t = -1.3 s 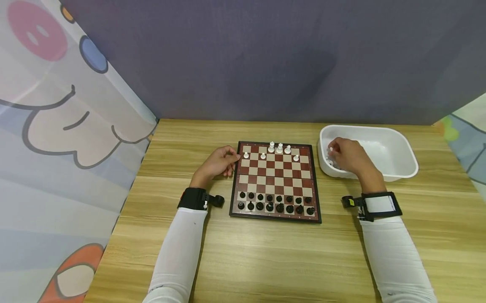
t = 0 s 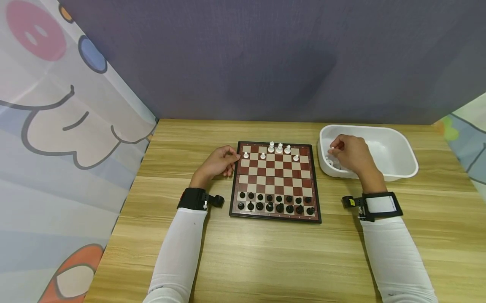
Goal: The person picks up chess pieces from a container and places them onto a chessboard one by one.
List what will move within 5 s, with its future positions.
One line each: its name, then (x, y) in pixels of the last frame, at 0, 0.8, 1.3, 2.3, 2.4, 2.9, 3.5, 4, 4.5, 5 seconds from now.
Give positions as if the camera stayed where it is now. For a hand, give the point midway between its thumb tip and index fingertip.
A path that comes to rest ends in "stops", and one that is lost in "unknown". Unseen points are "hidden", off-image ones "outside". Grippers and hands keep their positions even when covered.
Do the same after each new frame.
white chess pawn: (330, 151) (330, 149) (329, 147) (329, 146) (329, 146) (329, 144) (325, 143) (320, 142) (312, 142) (308, 141)
right hand: (335, 150) (336, 146) (336, 144) (338, 143) (338, 143) (339, 143) (339, 140) (331, 139) (319, 138) (312, 136)

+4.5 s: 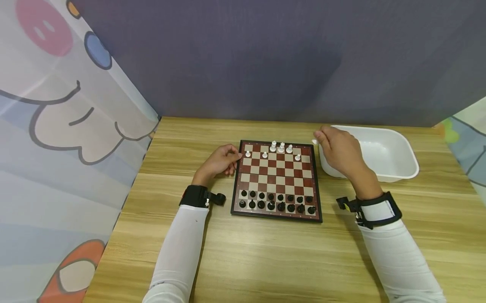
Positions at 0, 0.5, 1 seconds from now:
white chess pawn: (314, 141) (310, 141) (301, 141)
right hand: (321, 137) (315, 136) (306, 136)

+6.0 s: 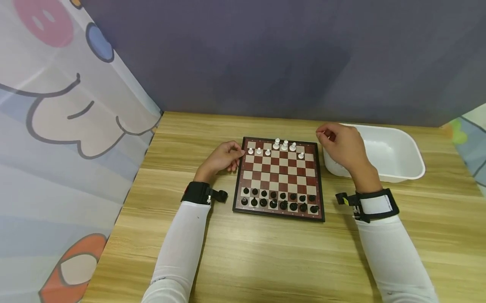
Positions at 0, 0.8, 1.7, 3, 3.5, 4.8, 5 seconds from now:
white chess knight: hidden hidden (337, 154) (335, 148) (334, 145) (332, 140) (332, 139)
right hand: (322, 131) (336, 147) (337, 159) (336, 147) (337, 143) (341, 136) (340, 135)

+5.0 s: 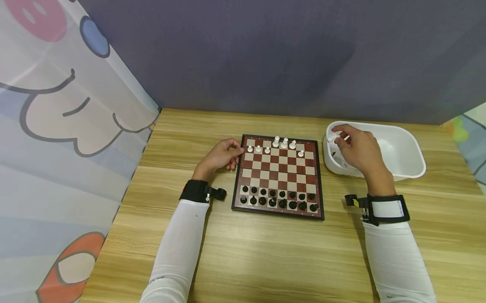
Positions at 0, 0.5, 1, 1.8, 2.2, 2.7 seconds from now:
white chess knight: (333, 137) (332, 137) (326, 138) (316, 138) (307, 134) (290, 129)
right hand: (340, 133) (339, 133) (333, 135) (323, 136) (313, 133) (294, 127)

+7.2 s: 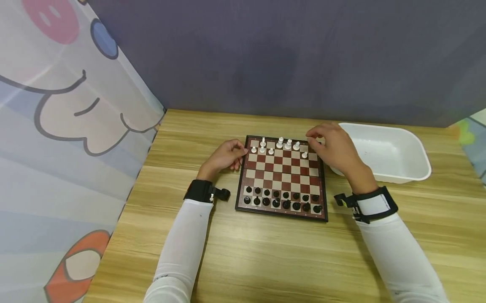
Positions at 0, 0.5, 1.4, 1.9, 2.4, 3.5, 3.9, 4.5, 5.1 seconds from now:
white chess piece: hidden hidden hidden hidden (346, 159) (347, 150) (345, 148) (342, 148) (340, 147)
right hand: (311, 137) (343, 137) (350, 159) (349, 162) (350, 162) (355, 148) (353, 146) stops

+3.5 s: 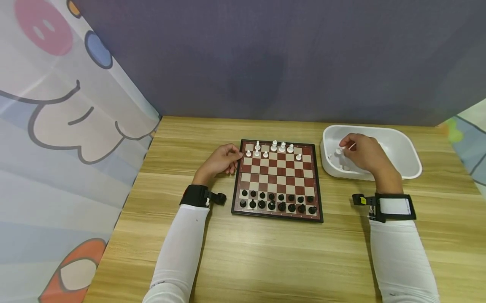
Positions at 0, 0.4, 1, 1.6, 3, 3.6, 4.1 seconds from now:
white chess piece: (339, 151) (338, 149) (335, 149) (332, 148) (314, 152) (295, 154) (283, 144)
right hand: (347, 149) (345, 147) (343, 147) (344, 145) (323, 148) (300, 151) (288, 140)

